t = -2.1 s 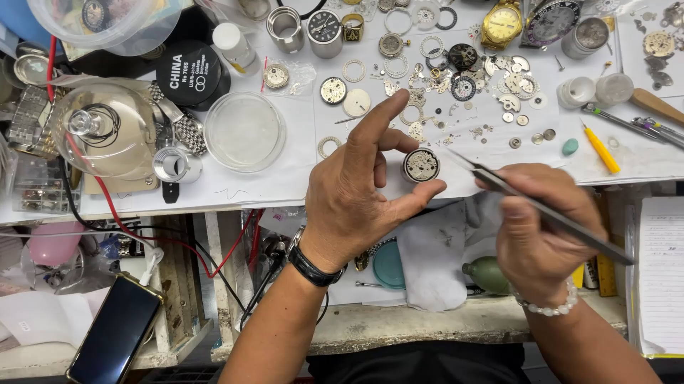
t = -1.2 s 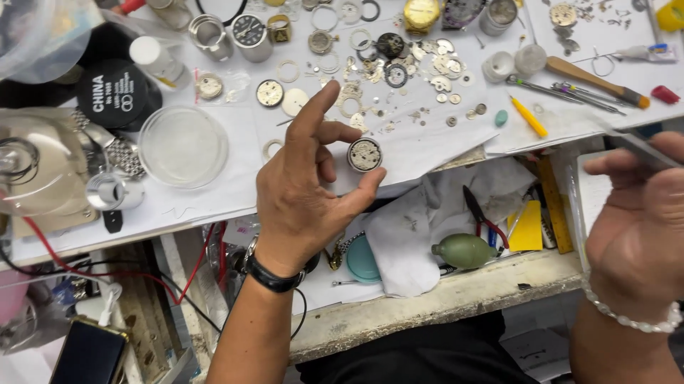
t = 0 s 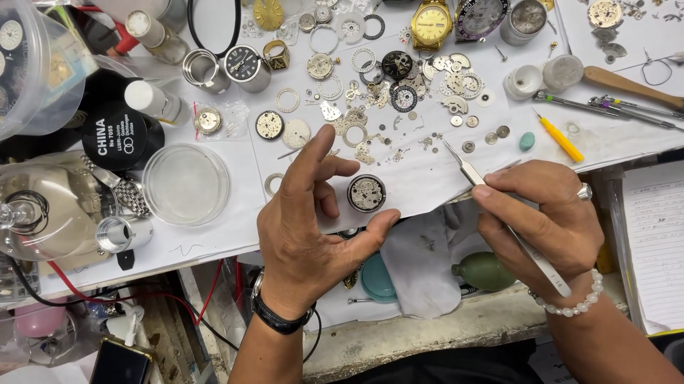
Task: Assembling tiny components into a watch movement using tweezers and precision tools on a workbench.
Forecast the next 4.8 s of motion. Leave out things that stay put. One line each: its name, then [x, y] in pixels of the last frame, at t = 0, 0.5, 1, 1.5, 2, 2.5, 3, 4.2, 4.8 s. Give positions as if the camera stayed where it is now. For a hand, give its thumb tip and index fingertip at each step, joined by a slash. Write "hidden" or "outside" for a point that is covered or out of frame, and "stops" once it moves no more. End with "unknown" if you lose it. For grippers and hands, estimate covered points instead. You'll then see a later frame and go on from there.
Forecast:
steel tweezers: [507, 220] [512, 235] [511, 253] [482, 251] [476, 247] [473, 243] [475, 246] [475, 235] [523, 221]
left hand: [392, 205]/[321, 138] [384, 201]/[321, 144] [380, 203]/[321, 144] [380, 203]/[324, 143] [379, 203]/[326, 144] [381, 205]/[328, 146] [381, 203]/[326, 145] [381, 202]/[329, 144] [387, 205]/[323, 153]
right hand: [487, 198]/[481, 195] [485, 206]/[482, 214] [478, 223]/[484, 223] [469, 231]/[458, 231] [464, 220]/[454, 226] [458, 220]/[452, 224] [464, 221]/[453, 222] [463, 208]/[450, 212] [491, 206]/[504, 201]

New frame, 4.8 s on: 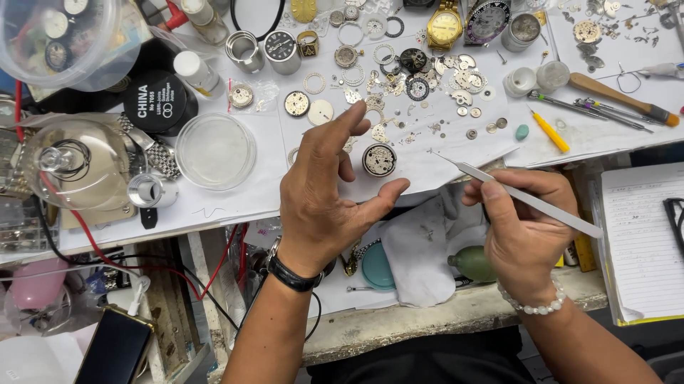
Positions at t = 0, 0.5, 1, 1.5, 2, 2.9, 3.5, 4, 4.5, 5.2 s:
steel tweezers: [517, 194] [491, 231] [497, 216] [483, 211] [597, 154] [614, 89] [604, 87] [602, 160] [501, 173] [494, 174]
yellow oiler pen: [548, 131] [548, 131] [548, 131] [548, 131] [548, 131] [562, 80] [555, 79] [546, 121] [445, 164] [439, 163]
left hand: [401, 172]/[355, 114] [452, 205]/[467, 201] [412, 185]/[336, 125] [393, 178]/[344, 112] [397, 174]/[355, 104] [400, 178]/[350, 106] stops
right hand: [490, 181]/[501, 177] [467, 210]/[483, 217] [477, 204]/[493, 201] [466, 196]/[461, 199] [544, 141]/[577, 116] [581, 76]/[607, 63] [570, 76]/[589, 59] [570, 125]/[608, 102] [462, 167]/[495, 150] [455, 167]/[487, 152]

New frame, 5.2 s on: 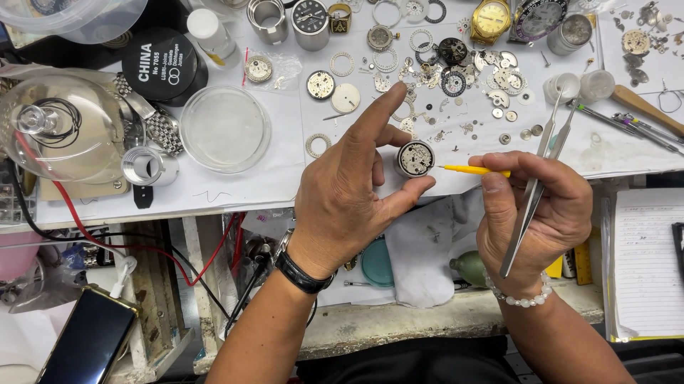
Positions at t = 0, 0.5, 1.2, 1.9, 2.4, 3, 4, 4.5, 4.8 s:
steel tweezers: [533, 188] [533, 187] [667, 186] [544, 253] [517, 227] [513, 225] [503, 231] [497, 232] [497, 233]
yellow oiler pen: [476, 170] [475, 169] [615, 150] [605, 140] stops
left hand: [427, 177]/[391, 99] [428, 178]/[391, 98] [429, 179]/[393, 100] [427, 176]/[394, 99] [429, 175]/[398, 101] [429, 175]/[398, 100] [412, 180]/[394, 100] [421, 179]/[396, 99] [421, 179]/[396, 99]
right hand: [490, 175]/[529, 164] [490, 176]/[531, 163] [626, 156]/[666, 155] [521, 222]/[512, 193] [490, 197]/[499, 192] [488, 191]/[493, 189] [470, 209]/[478, 204] stops

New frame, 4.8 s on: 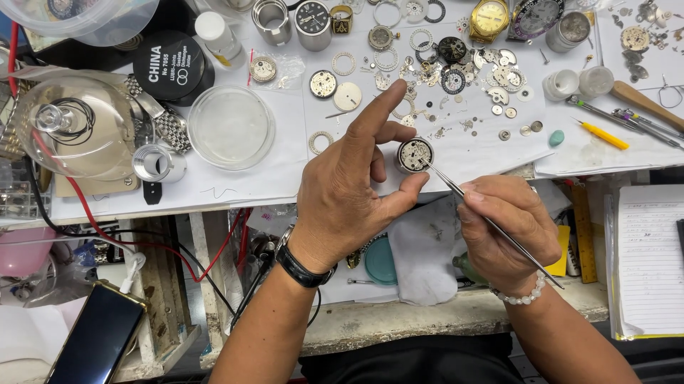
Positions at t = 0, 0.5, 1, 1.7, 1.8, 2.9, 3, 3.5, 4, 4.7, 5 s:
steel tweezers: [496, 226] [501, 226] [502, 225] [500, 226] [500, 226] [514, 221] [513, 222] [549, 216] [552, 218] [503, 202] [536, 175]
right hand: [465, 202]/[472, 198] [469, 205]/[479, 200] [470, 203]/[477, 198] [467, 202]/[475, 199] [466, 201]/[474, 198] [476, 199]/[485, 193] [474, 198]/[480, 193] [517, 199]/[524, 181] [526, 197]/[536, 185] [480, 185]/[483, 171] [509, 155]/[522, 144]

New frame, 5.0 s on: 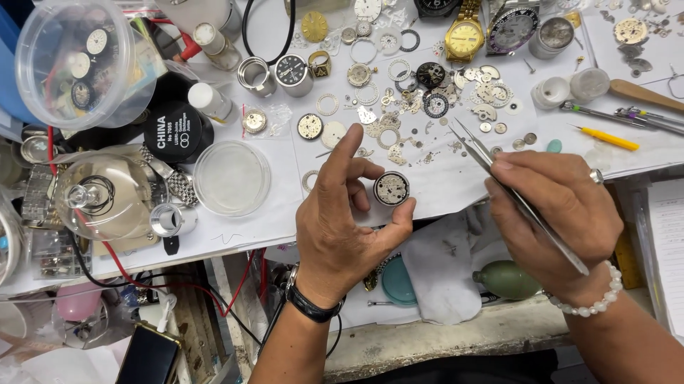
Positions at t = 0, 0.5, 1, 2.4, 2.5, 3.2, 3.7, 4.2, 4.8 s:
steel tweezers: [519, 197] [498, 199] [491, 195] [528, 152] [528, 148] [566, 174] [540, 299] [392, 322] [398, 277]
teal cleaning putty: [554, 146] [554, 146] [554, 146] [554, 146] [554, 146] [554, 146] [554, 146] [554, 146] [506, 162]
tiny metal lever: hidden hidden hidden [423, 132] [423, 131] [446, 150] [439, 184] stops
left hand: [402, 198]/[352, 139] [404, 199]/[353, 137] [404, 197]/[351, 140] [399, 197]/[350, 140] [400, 197]/[349, 140] [396, 195]/[347, 143] [437, 243]/[408, 207] [413, 277]/[414, 267] [406, 231]/[421, 236]
right hand: [491, 178]/[500, 168] [474, 179]/[472, 178] [467, 177]/[468, 172] [484, 145]/[488, 134] [483, 142]/[486, 131] [496, 158]/[502, 150] [497, 279]/[506, 258] [590, 156]/[593, 155] [546, 180]/[557, 171]

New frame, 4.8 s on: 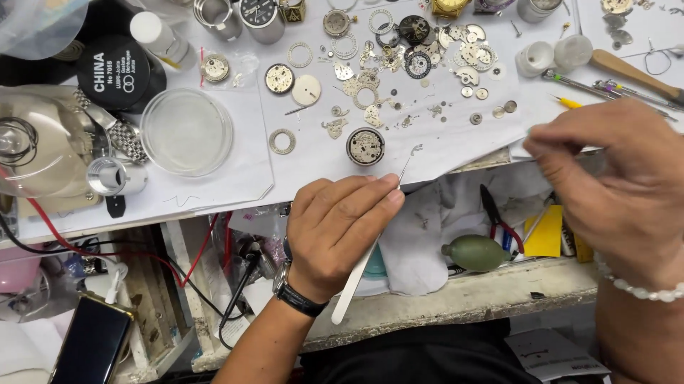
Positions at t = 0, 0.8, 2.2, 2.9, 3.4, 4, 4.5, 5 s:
teal cleaning putty: [486, 130] [420, 147] [413, 150] [420, 142] [406, 151] [420, 138] [415, 138] [411, 138]
left hand: [383, 194]/[398, 198] [389, 182]/[401, 184] [386, 193]/[400, 194] stops
right hand: [527, 147]/[539, 136] [429, 148]/[429, 143] [415, 145]/[426, 141] [423, 138]/[429, 136] [407, 141]/[412, 141] [428, 131]/[432, 128] [411, 143]/[415, 139] [414, 132]/[428, 130]

